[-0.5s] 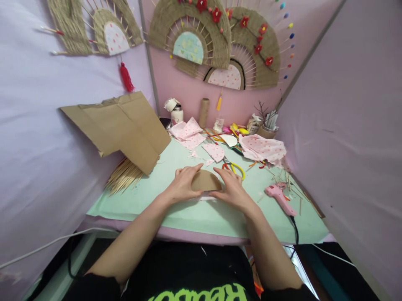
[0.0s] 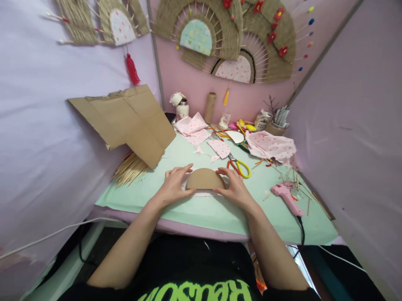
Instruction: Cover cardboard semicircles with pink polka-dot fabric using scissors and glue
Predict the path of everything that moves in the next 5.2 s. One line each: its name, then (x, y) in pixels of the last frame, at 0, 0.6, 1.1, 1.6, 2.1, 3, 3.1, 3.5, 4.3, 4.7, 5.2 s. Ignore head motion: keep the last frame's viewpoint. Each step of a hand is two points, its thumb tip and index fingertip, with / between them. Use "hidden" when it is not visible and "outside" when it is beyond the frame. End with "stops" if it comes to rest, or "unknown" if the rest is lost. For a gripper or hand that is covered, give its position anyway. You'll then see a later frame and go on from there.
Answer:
left hand: (195, 189)/(194, 164) (193, 190)/(193, 167) (193, 191)/(195, 170) (194, 191)/(195, 171) (194, 191)/(194, 172) (194, 190)/(194, 177) (194, 187)/(195, 172) (209, 207)/(207, 179) (208, 206)/(206, 181) (208, 205)/(206, 181) (208, 210)/(207, 179)
right hand: (214, 189)/(217, 170) (213, 189)/(214, 173) (213, 190)/(213, 174) (213, 191)/(213, 175) (212, 191)/(213, 175) (217, 186)/(217, 172) (223, 180)/(221, 171) (207, 200)/(203, 185) (207, 197)/(203, 185) (208, 197)/(202, 186) (209, 198)/(204, 181)

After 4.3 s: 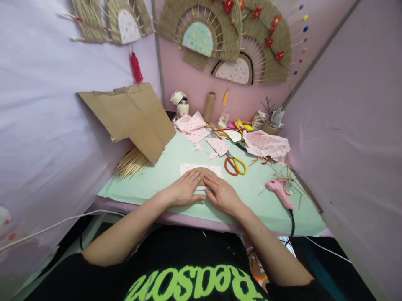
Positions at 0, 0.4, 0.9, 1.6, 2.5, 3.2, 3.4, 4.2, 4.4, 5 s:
brown cardboard semicircle: (202, 176) (202, 176) (203, 176) (203, 178) (203, 177) (202, 177) (201, 167) (199, 147) (193, 142) (183, 139)
pink polka-dot fabric piece: (202, 167) (202, 167) (202, 167) (202, 167) (202, 167) (202, 177) (201, 168) (200, 149) (195, 143) (184, 140)
left hand: (206, 198)/(205, 176) (206, 198)/(205, 176) (206, 202)/(206, 174) (206, 202)/(206, 173) (206, 202)/(207, 174) (192, 162)/(190, 164) (192, 154)/(191, 156) (203, 149)/(204, 143) (197, 143)/(198, 137) (182, 141)/(182, 131)
right hand: (206, 190)/(201, 179) (206, 190)/(200, 180) (207, 191)/(203, 175) (199, 195)/(203, 171) (203, 187)/(202, 170) (214, 165)/(214, 167) (215, 157)/(214, 160) (211, 151)/(212, 148) (220, 147)/(222, 145) (233, 167)/(237, 169)

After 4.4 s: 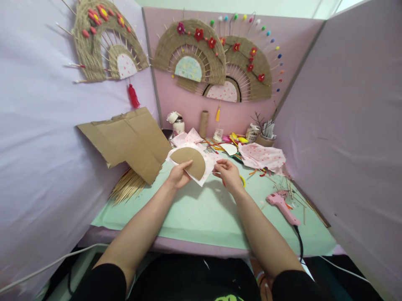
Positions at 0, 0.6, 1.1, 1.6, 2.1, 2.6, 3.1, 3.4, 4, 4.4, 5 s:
brown cardboard semicircle: (190, 161) (179, 159) (178, 155) (172, 145) (175, 151) (176, 151) stops
pink polka-dot fabric piece: (191, 161) (180, 159) (179, 156) (172, 146) (175, 151) (176, 152) (176, 152) (176, 152) (176, 153) stops
red and yellow scissors: (240, 179) (229, 175) (240, 164) (203, 175) (201, 174) (202, 175) stops
left hand: (193, 161)/(193, 155) (178, 161)/(178, 151) (178, 157)/(178, 149) (171, 147)/(172, 140) (174, 152)/(175, 145) (175, 153)/(176, 146) (175, 153)/(176, 147) (174, 153)/(175, 147) (173, 152)/(174, 146) (176, 153)/(178, 147) (176, 153)/(178, 147)
right hand: (216, 164)/(219, 162) (232, 182)/(236, 184) (235, 167)/(239, 166) (204, 177)/(197, 182) (201, 179)/(196, 184) (201, 177)/(198, 186) (201, 178)/(198, 187) (201, 178)/(199, 187) (202, 179)/(200, 188) stops

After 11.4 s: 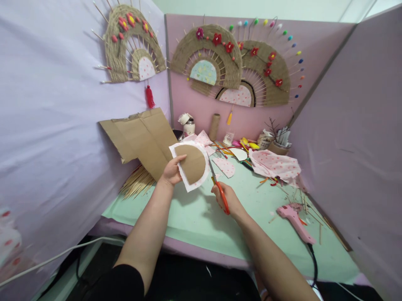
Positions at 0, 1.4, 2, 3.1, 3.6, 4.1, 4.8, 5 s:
brown cardboard semicircle: (192, 162) (191, 168) (190, 168) (189, 168) (191, 172) stops
pink polka-dot fabric piece: (192, 163) (191, 169) (190, 169) (189, 168) (191, 173) stops
left hand: (186, 157)/(192, 156) (187, 161)/(193, 161) (185, 161)/(192, 161) (184, 160)/(192, 160) (187, 164)/(196, 165) stops
right hand: (212, 185)/(213, 193) (211, 185)/(211, 192) (210, 187)/(211, 193) (211, 188)/(215, 195) (215, 189)/(215, 196) (215, 190)/(216, 197) (217, 193)/(220, 198) (218, 194)/(218, 198)

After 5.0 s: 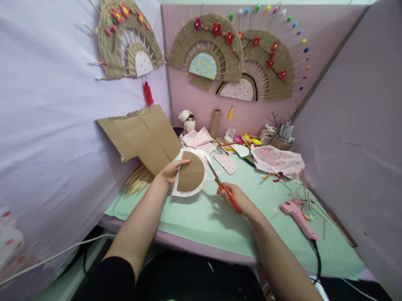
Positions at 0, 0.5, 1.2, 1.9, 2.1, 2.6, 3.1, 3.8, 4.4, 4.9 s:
brown cardboard semicircle: (192, 172) (191, 173) (191, 174) (192, 175) (191, 176) (191, 175) (192, 179) (192, 178) (191, 182) (189, 182)
pink polka-dot fabric piece: (192, 173) (191, 174) (191, 175) (192, 176) (191, 176) (191, 176) (192, 180) (192, 179) (191, 182) (189, 183)
left hand: (189, 162)/(197, 163) (190, 163)/(198, 165) (191, 165)/(197, 166) (192, 166)/(196, 168) (192, 165)/(196, 168) (192, 164)/(196, 167) (194, 168)/(198, 170) (195, 167)/(197, 166) (196, 171)/(199, 172) (194, 172)/(197, 173)

